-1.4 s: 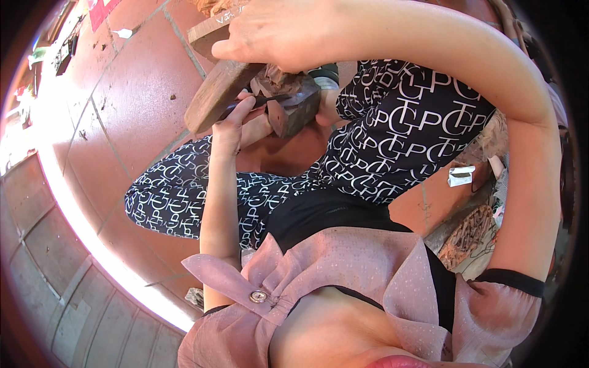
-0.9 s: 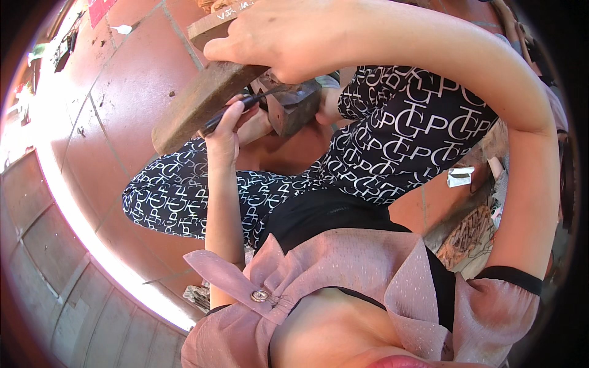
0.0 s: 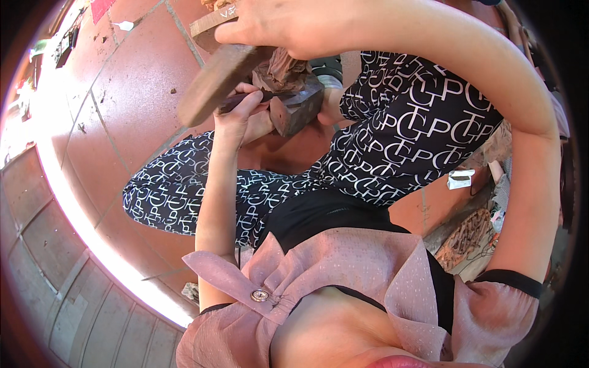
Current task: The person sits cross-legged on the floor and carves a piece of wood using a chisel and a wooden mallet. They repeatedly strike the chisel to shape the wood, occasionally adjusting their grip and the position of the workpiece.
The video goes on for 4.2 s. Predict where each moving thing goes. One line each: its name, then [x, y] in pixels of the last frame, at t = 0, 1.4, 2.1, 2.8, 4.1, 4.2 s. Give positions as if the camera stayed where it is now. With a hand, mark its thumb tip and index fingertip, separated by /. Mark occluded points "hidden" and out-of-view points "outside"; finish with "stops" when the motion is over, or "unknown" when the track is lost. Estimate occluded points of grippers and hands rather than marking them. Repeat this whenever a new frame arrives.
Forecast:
long flat wooden mallet: [241, 55] [236, 81] [244, 89] [251, 77] [264, 70] [263, 70]
dark-handled chisel: [252, 98] [249, 108] [251, 118] [248, 117] [268, 104] [268, 103]
left hand: [258, 93]/[256, 91] [263, 98]/[259, 96] [265, 103]/[261, 99] [250, 112]/[246, 104] [257, 105]/[253, 99] [256, 105]/[252, 99]
right hand: [282, 46]/[253, 34] [261, 65]/[226, 56] [264, 68]/[226, 65] [280, 72]/[252, 58] [303, 54]/[287, 43] [303, 54]/[287, 43]

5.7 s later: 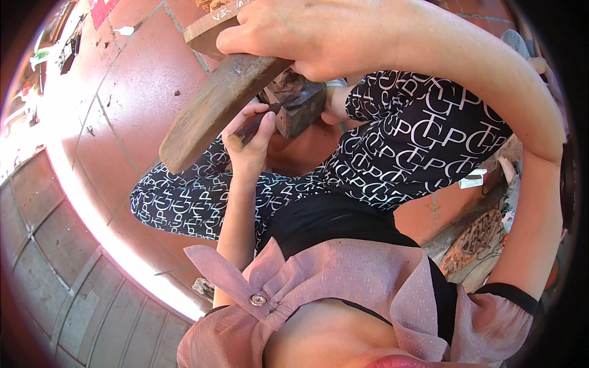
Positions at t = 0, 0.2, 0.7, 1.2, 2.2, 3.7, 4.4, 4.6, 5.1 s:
long flat wooden mallet: [258, 66] [254, 71] [256, 92] [262, 85] [260, 94] [258, 83] [255, 87] [265, 81] [256, 96]
left hand: [270, 115]/[266, 108] [277, 113]/[273, 107] [277, 110]/[274, 105] [280, 110]/[276, 107] [279, 116]/[275, 113] [259, 113]/[254, 107] [278, 110]/[273, 107] [277, 105]/[273, 105] [286, 112]/[283, 113]
right hand: [284, 53]/[264, 43] [283, 66]/[256, 49] [286, 75]/[255, 67] [278, 66]/[257, 59] [269, 72]/[243, 72] [276, 71]/[252, 60] [284, 81]/[258, 66] [298, 65]/[271, 55] [283, 77]/[254, 75]

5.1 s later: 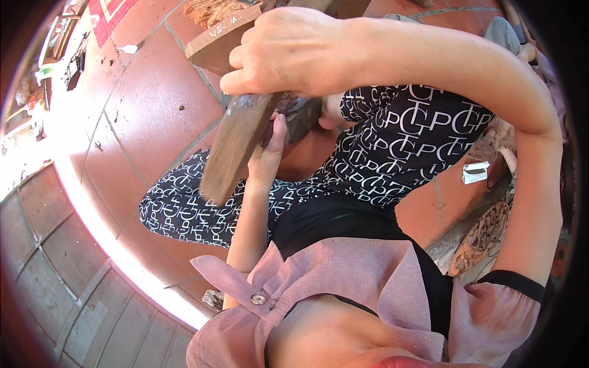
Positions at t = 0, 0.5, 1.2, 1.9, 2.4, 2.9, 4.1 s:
long flat wooden mallet: [254, 101] [256, 107] [251, 111] [275, 110] [272, 110] [287, 108] [269, 88]
dark-handled chisel: [268, 132] [269, 138] [269, 140] [274, 143] [276, 145] hidden hidden
left hand: [285, 118]/[282, 118] [285, 121]/[280, 122] [283, 121]/[278, 120] [284, 119]/[280, 114] [283, 120]/[281, 120] [289, 120]/[288, 118] [262, 119]/[257, 112]
right hand: [278, 83]/[251, 83] [272, 85]/[253, 88] [268, 107]/[239, 94] [307, 90]/[276, 89] [294, 86]/[273, 90] [304, 87]/[281, 89] [297, 74]/[272, 62]

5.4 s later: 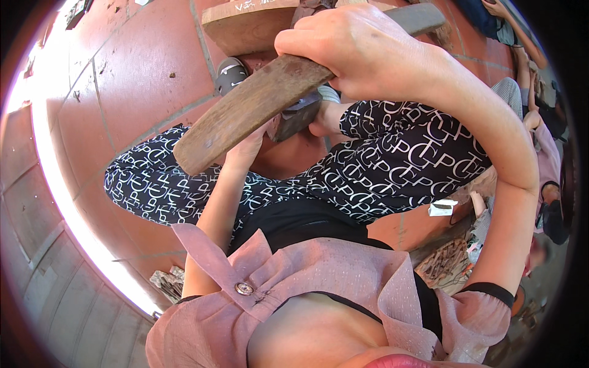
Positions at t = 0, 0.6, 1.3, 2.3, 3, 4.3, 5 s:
long flat wooden mallet: [293, 75] [299, 74] [294, 64] [269, 54] [268, 50] [272, 66] [258, 71]
left hand: [268, 110]/[263, 98] [249, 105]/[250, 93] [219, 104]/[221, 90] [186, 107]/[188, 94] [233, 111]/[233, 99] [240, 110]/[239, 100] [216, 110]/[222, 101]
right hand: [325, 68]/[306, 53] [326, 67]/[308, 54] [323, 60]/[305, 45] [310, 47]/[291, 31] [308, 49]/[269, 26] [301, 66]/[276, 47] [297, 56]/[270, 52]

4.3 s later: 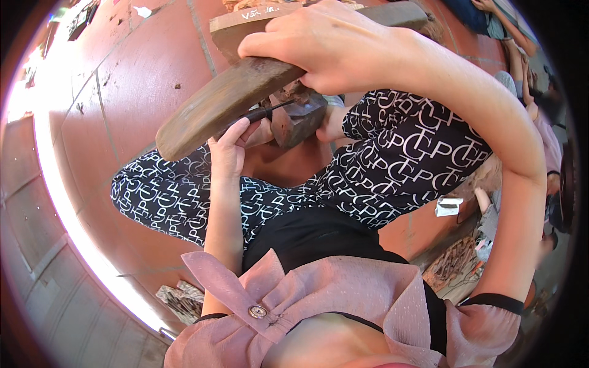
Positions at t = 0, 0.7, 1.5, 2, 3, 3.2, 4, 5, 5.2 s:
long flat wooden mallet: [271, 72] [259, 76] [281, 74] [281, 75] [296, 61] [308, 52] [317, 47] [307, 29] [329, 33]
dark-handled chisel: [250, 117] [247, 120] [254, 116] [257, 113] [264, 111] [259, 109] hidden [268, 80] [268, 83]
left hand: [242, 119]/[240, 110] [218, 120]/[224, 112] [236, 129]/[230, 117] [253, 122]/[246, 110] [281, 112]/[273, 100] [280, 110]/[273, 97] [263, 108]/[260, 95] [281, 88]/[281, 74] [285, 89]/[284, 75]
right hand: [299, 70]/[274, 53] [294, 61]/[269, 58] [311, 63]/[296, 53] [307, 68]/[296, 55] [328, 55]/[295, 38] [333, 49]/[303, 31] [346, 35]/[310, 19] [363, 42]/[354, 19] [368, 42]/[354, 23]

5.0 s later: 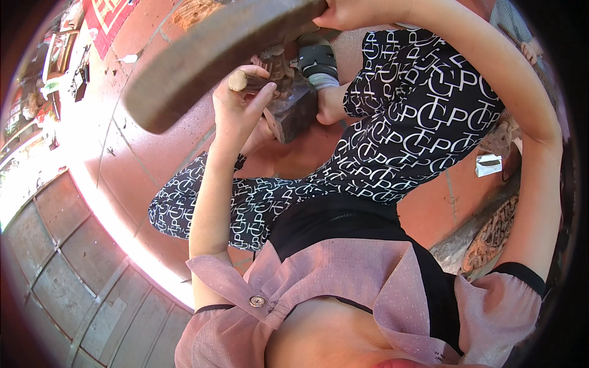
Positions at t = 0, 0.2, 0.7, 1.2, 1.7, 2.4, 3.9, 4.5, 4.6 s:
long flat wooden mallet: [248, 29] [282, 19] [255, 21] [251, 20] [209, 8] [269, 21] [278, 23] [267, 45] [266, 52]
dark-handled chisel: [253, 83] [253, 87] [232, 96] [247, 82] [252, 76] [242, 78] [262, 72] [250, 111] hidden
left hand: [269, 85]/[263, 73] [273, 86]/[266, 73] [244, 96]/[237, 82] [264, 83]/[258, 71] [272, 82]/[265, 71] [260, 82]/[254, 69] [278, 80]/[269, 67] [244, 121]/[232, 111] [245, 118]/[236, 106]
right hand: [316, 14]/outside [329, 9]/outside [309, 4]/outside [315, 3]/outside outside [319, 15]/outside [325, 17]/outside [304, 24]/[277, 15] [301, 30]/[271, 24]

